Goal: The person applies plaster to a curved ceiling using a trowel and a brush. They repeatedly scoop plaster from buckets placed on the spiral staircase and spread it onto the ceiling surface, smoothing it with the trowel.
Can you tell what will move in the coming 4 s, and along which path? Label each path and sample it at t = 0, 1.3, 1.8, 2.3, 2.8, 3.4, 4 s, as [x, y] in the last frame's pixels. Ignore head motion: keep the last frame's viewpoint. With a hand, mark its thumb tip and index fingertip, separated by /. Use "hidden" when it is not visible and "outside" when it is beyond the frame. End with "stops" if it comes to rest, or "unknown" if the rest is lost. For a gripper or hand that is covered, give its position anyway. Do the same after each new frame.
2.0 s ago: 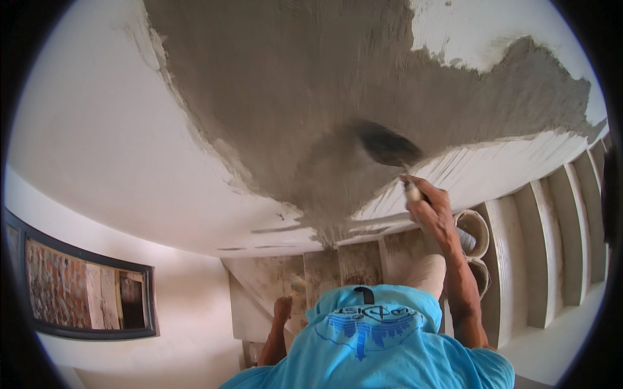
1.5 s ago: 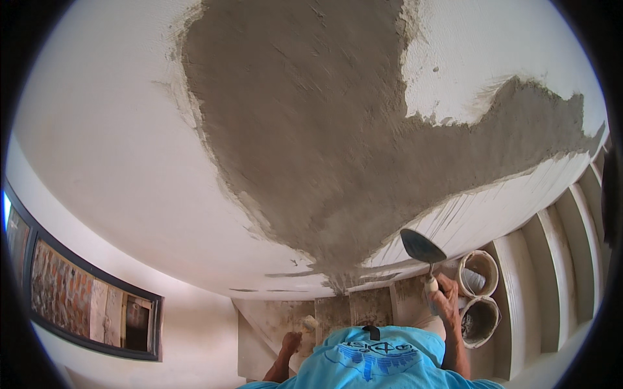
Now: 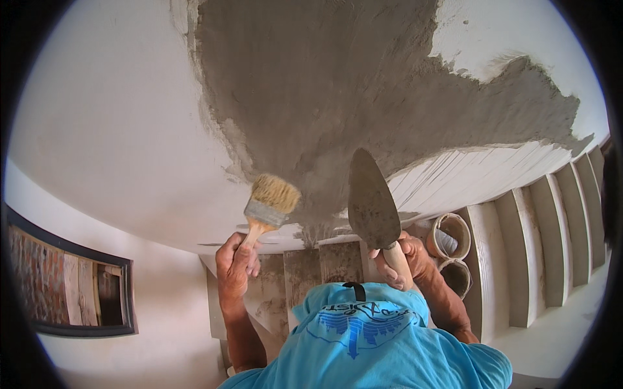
metal trowel with wooden handle: [379, 216] [297, 258] [302, 259] [304, 258] [345, 211] [365, 201] [380, 218]
paintbrush with wooden handle: [266, 211] [225, 264] [250, 255] [251, 298] [254, 304] [275, 250] [322, 164]
left hand: [244, 242]/[257, 247] [224, 287]/[224, 293] [244, 282]/[241, 285] [245, 305]/[242, 311] [252, 313]/[250, 318] [264, 274]/[269, 279] [305, 197]/[302, 205]
right hand: [413, 240]/[372, 254] [323, 255]/[309, 276] [323, 253]/[312, 276] [335, 271]/[324, 260] [358, 243]/[356, 230] [372, 234]/[369, 228] [385, 250]/[384, 249]

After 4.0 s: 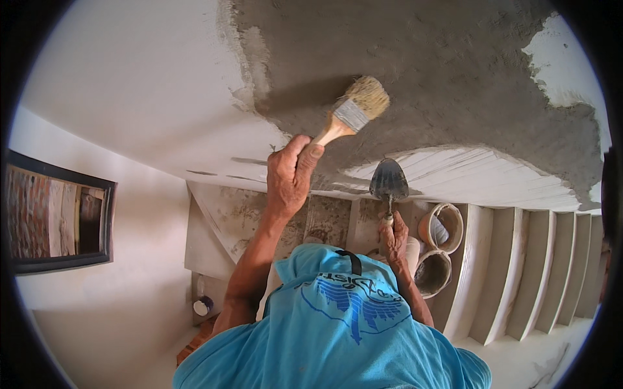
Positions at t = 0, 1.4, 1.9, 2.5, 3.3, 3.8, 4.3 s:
metal trowel with wooden handle: [388, 189] [379, 193] [375, 193] [376, 196] [382, 196] [414, 198] [456, 262]
paintbrush with wooden handle: [351, 114] [340, 121] [337, 121] [321, 130] [295, 187] [252, 233] [280, 212]
left hand: [322, 146]/[314, 153] [314, 153]/[315, 164] [314, 153]/[315, 160] [305, 160]/[309, 167] [283, 203]/[277, 208] [251, 235]/[246, 245] [278, 216]/[271, 223]
right hand: [385, 224]/[383, 222] [376, 227]/[374, 223] [373, 227]/[371, 223] [374, 230]/[373, 224] [377, 228]/[376, 226] [398, 227]/[397, 221] [438, 266]/[437, 264]

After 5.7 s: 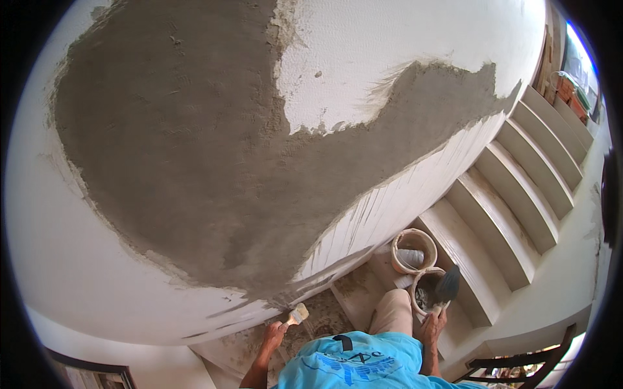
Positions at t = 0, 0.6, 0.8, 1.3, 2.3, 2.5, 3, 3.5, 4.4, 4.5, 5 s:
metal trowel with wooden handle: [446, 292] [404, 157] [381, 147] [429, 170] [415, 231] [416, 238] [419, 253] [432, 261] [436, 309] [436, 308] [431, 304]
paintbrush with wooden handle: [296, 316] [290, 329] [289, 333] [282, 247] [266, 178] [296, 240] [282, 190] [276, 344] [312, 305] [315, 302] [353, 281]
left hand: [287, 325]/[283, 331] [283, 336]/[281, 342] [282, 342]/[280, 347] [263, 284]/[271, 284] [262, 229]/[270, 234] [277, 272]/[278, 285] [273, 233]/[278, 241] [272, 350]/[264, 353] [301, 309]/[295, 315] [305, 306]/[298, 313] [342, 284]/[333, 291]
right hand: [434, 311]/[432, 310] [426, 218]/[427, 183] [409, 208]/[408, 173] [433, 230]/[428, 206] [419, 276]/[415, 259] [417, 282]/[412, 266] [420, 292]/[417, 280] [429, 294]/[424, 289] [431, 329]/[431, 327] [430, 328]/[431, 325] [430, 314]/[433, 314]

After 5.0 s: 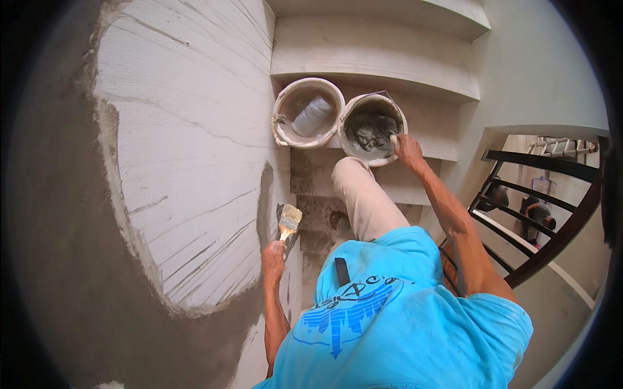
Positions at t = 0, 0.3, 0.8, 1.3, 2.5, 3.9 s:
metal trowel with wooden handle: [386, 134] [382, 139] [378, 134] [384, 130] [369, 137] [263, 262]
paintbrush with wooden handle: [288, 223] [296, 246] [301, 270] [299, 269] [299, 273] [310, 271]
left hand: [282, 242]/[285, 251] [289, 261]/[291, 269] [296, 283]/[300, 288] [295, 282]/[299, 287] [295, 286]/[299, 291] [312, 283]/[315, 286]
right hand: [395, 146]/[398, 141] [393, 144]/[398, 146] [393, 136]/[398, 142] [399, 137]/[396, 140] [379, 148]/[379, 137] [319, 277]/[296, 258]

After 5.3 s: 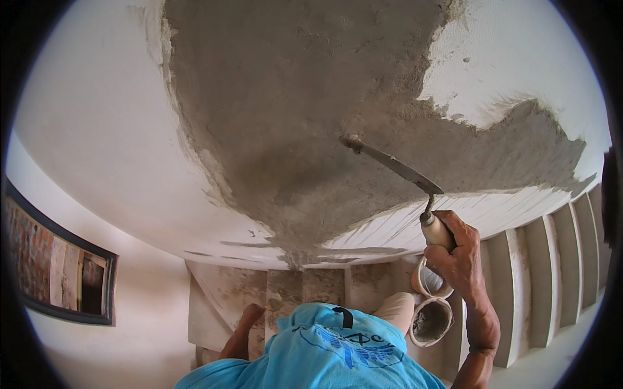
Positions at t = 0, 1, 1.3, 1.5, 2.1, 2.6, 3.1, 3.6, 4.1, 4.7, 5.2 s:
metal trowel with wooden handle: [409, 177] [442, 143] [446, 130] [450, 126] [448, 150] [450, 138] [454, 130] [435, 132] [437, 142] [436, 140] [425, 159]
right hand: [433, 251]/[432, 221] [464, 230]/[454, 196] [474, 212]/[462, 185] [482, 208]/[474, 180] [470, 227]/[466, 196] [483, 206]/[484, 166] [484, 206]/[483, 168] [457, 207]/[460, 173] [458, 219]/[460, 186] [461, 222]/[458, 185] [461, 233]/[455, 196]

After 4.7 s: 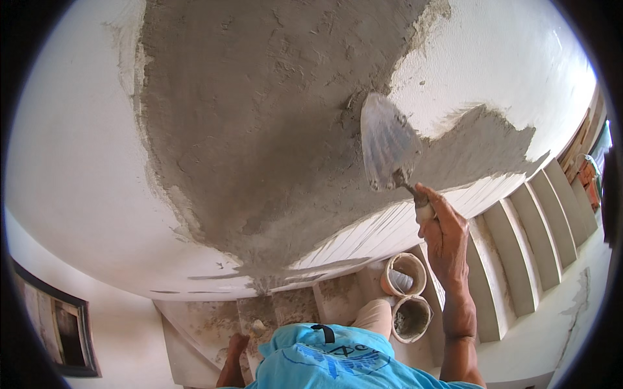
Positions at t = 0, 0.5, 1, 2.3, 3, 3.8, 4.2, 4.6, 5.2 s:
metal trowel with wooden handle: [393, 154] [385, 172] [381, 191] [370, 185] [378, 185] [386, 148] [366, 188] [379, 170] [359, 187]
right hand: [427, 223]/[419, 191] [428, 232]/[417, 202] [425, 239]/[415, 211] [419, 237]/[407, 208] [408, 241]/[405, 213] [417, 216]/[412, 187] [408, 235]/[399, 210] [418, 224]/[411, 201] [412, 225]/[402, 204]

